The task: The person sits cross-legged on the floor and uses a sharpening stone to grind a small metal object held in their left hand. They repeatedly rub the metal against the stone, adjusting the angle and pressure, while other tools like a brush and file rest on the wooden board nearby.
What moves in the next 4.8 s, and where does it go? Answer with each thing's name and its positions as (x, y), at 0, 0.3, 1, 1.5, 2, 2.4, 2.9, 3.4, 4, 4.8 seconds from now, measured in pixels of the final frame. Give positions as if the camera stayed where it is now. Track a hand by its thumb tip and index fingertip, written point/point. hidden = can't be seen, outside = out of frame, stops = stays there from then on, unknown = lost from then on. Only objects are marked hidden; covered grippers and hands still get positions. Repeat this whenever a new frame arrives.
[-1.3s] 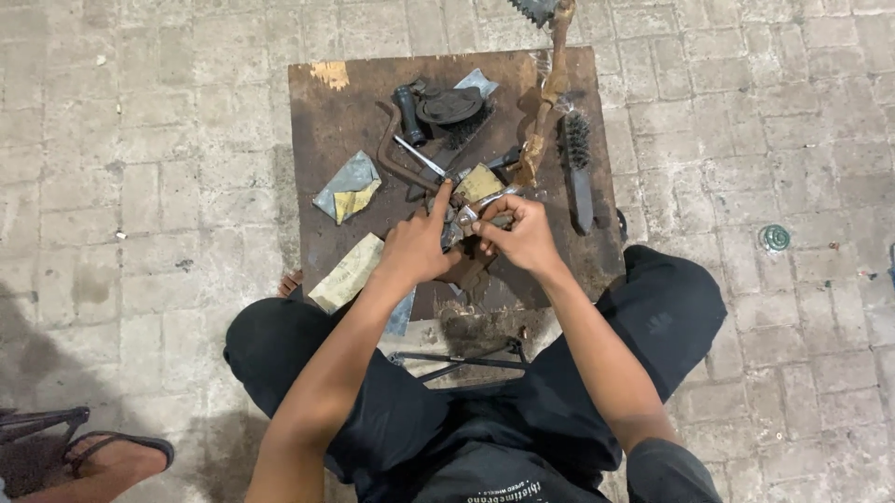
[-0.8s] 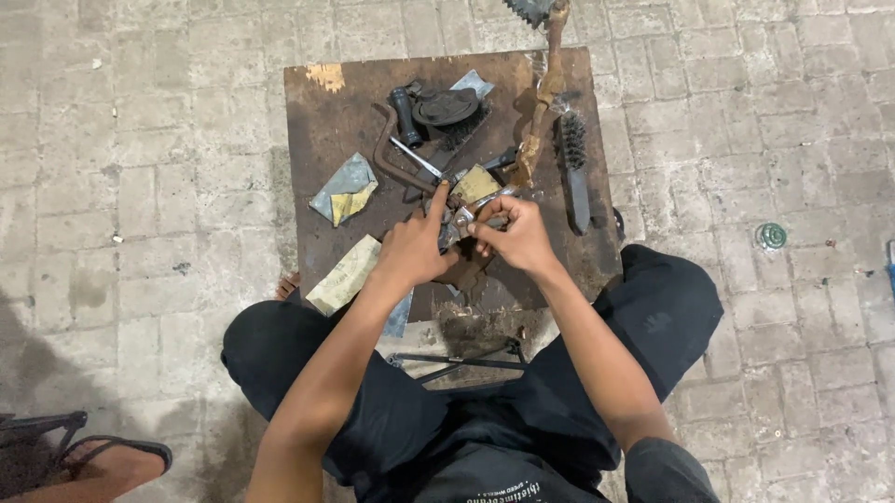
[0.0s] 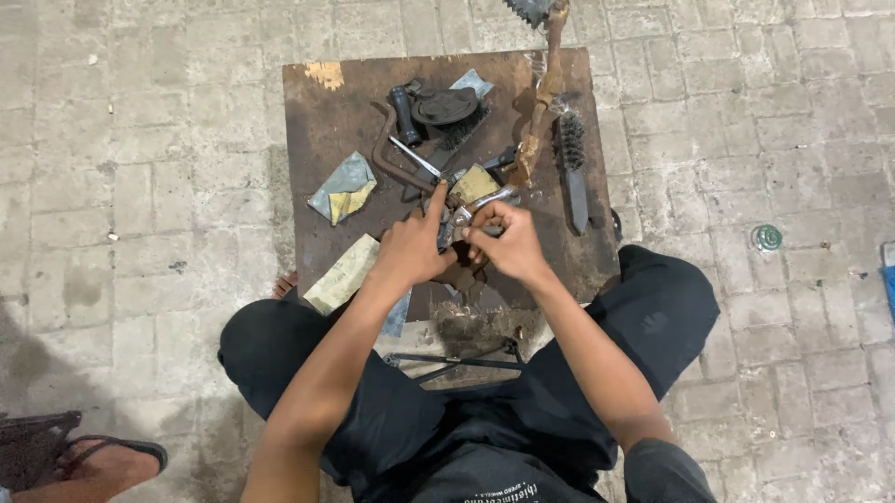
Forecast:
small dark sharpening stone: (487, 231) (486, 232) (485, 237) (495, 230) (489, 233) (493, 228) (520, 213) (513, 212) (487, 245) (515, 216)
right hand: (466, 232)/(473, 228) (466, 232)/(471, 228) (466, 237)/(471, 231) (475, 230)/(480, 225) (472, 230)/(478, 225) (474, 229)/(480, 225) (505, 211)/(496, 207) (515, 204)/(515, 210) (478, 250)/(475, 249) (491, 219)/(498, 216)

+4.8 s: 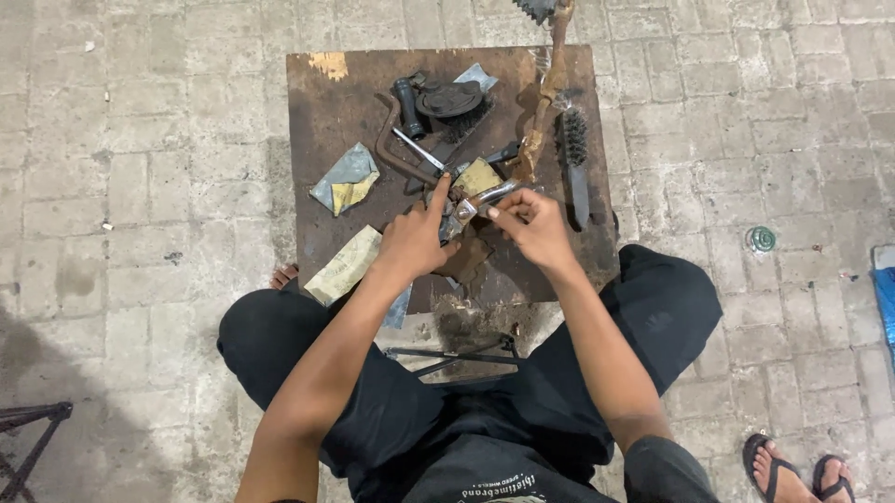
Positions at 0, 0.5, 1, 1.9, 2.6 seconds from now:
small dark sharpening stone: (516, 211) (496, 209) (489, 209) stops
right hand: (492, 213)/(498, 211) (473, 206)/(481, 206) stops

